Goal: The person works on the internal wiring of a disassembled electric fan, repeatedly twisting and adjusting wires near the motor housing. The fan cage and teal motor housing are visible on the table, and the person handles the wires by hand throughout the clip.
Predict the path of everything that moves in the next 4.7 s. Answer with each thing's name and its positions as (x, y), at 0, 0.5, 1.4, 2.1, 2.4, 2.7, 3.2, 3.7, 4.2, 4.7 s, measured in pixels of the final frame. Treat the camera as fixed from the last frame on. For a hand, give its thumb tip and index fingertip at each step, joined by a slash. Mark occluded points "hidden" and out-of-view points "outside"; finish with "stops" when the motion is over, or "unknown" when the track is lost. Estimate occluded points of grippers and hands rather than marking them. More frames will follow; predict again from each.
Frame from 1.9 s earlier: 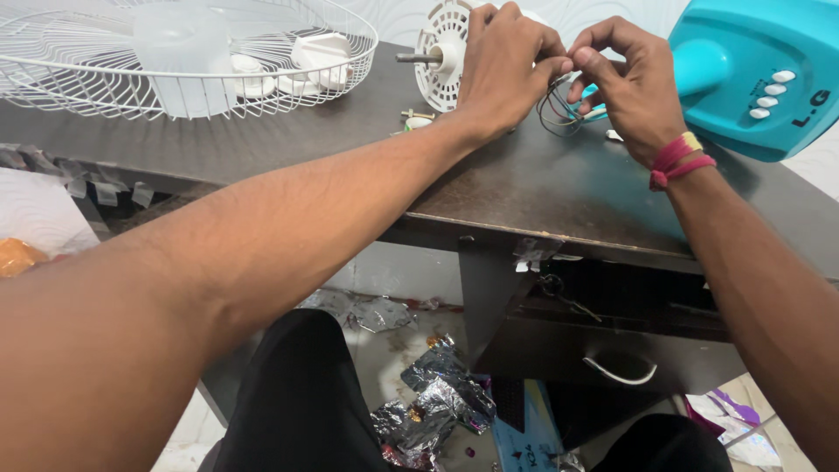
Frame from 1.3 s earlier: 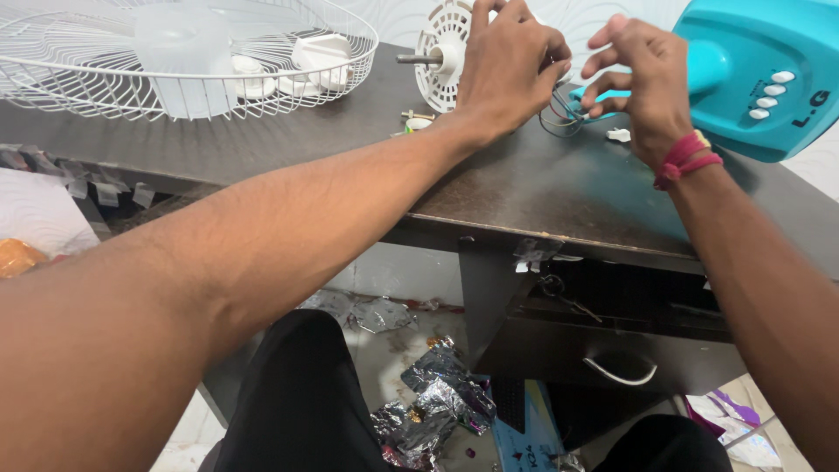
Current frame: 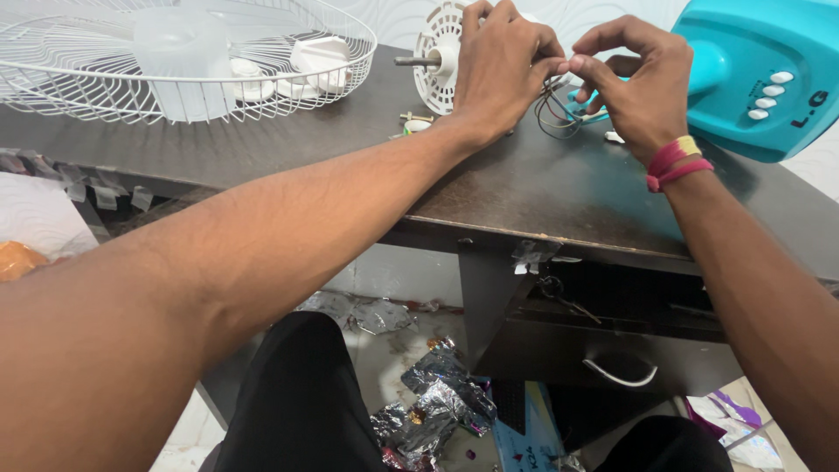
white wing-head screw: (613, 136) (613, 136) (613, 136) (613, 136) (613, 136) (613, 136) (631, 115) (628, 45) (613, 63) (600, 70)
left hand: (570, 63)/(557, 60) (569, 76)/(555, 72) (564, 70)/(543, 76) (533, 19)/(514, 33) (561, 58)/(542, 25) (578, 136)/(570, 95) (566, 127)/(565, 108) (545, 133)/(542, 132) (546, 139)/(537, 135) (590, 91)/(569, 62)
right hand: (571, 58)/(579, 54) (571, 63)/(572, 65) (574, 60)/(573, 69) (660, 11)/(633, 39) (693, 48)/(696, 44) (678, 109)/(671, 99) (631, 115)/(634, 110) (635, 44)/(633, 42) (617, 60)/(618, 58) (614, 65)/(608, 59)

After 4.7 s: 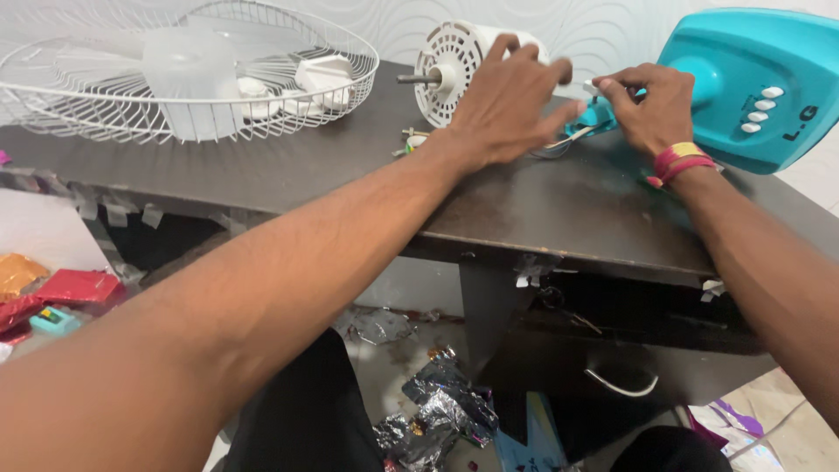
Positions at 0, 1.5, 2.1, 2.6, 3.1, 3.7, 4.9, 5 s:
brass bolt: (416, 132) (416, 132) (416, 132) hidden hidden hidden (502, 51) (498, 52)
left hand: (582, 110)/(561, 81) (550, 75)/(532, 74) (534, 53)/(517, 55) (500, 16)/(484, 15) (409, 121)/(411, 105) (413, 136)/(395, 132) (489, 42)/(485, 28) (473, 23)/(458, 15)
right hand: (605, 82)/(599, 76) (604, 91)/(607, 82) (594, 99)/(611, 85) (606, 91)/(598, 71) (610, 84)/(617, 76) (577, 93)/(582, 88) (527, 119)/(532, 108) (497, 154)/(495, 134)

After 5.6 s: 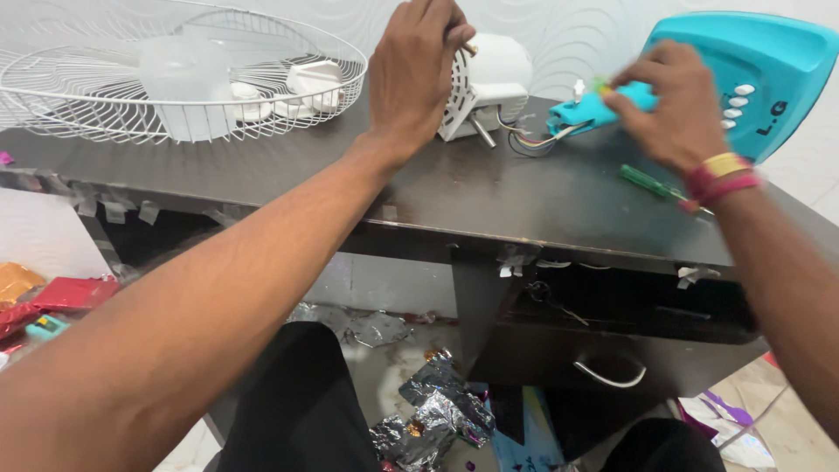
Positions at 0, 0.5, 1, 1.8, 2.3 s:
yellow-green tape roll: (604, 88) (667, 147) hidden hidden hidden
brass bolt: (468, 50) (504, 50) (562, 50) (557, 57) (556, 65)
left hand: (471, 27)/(454, 30) (505, 52)/(489, 42) (562, 48)/(548, 35) (559, 32)/(528, 54) (558, 43)/(533, 50)
right hand: (610, 103)/(620, 95) (667, 117)/(679, 111) (571, 40)/(554, 69) (570, 59)/(555, 65) (571, 63)/(555, 71)

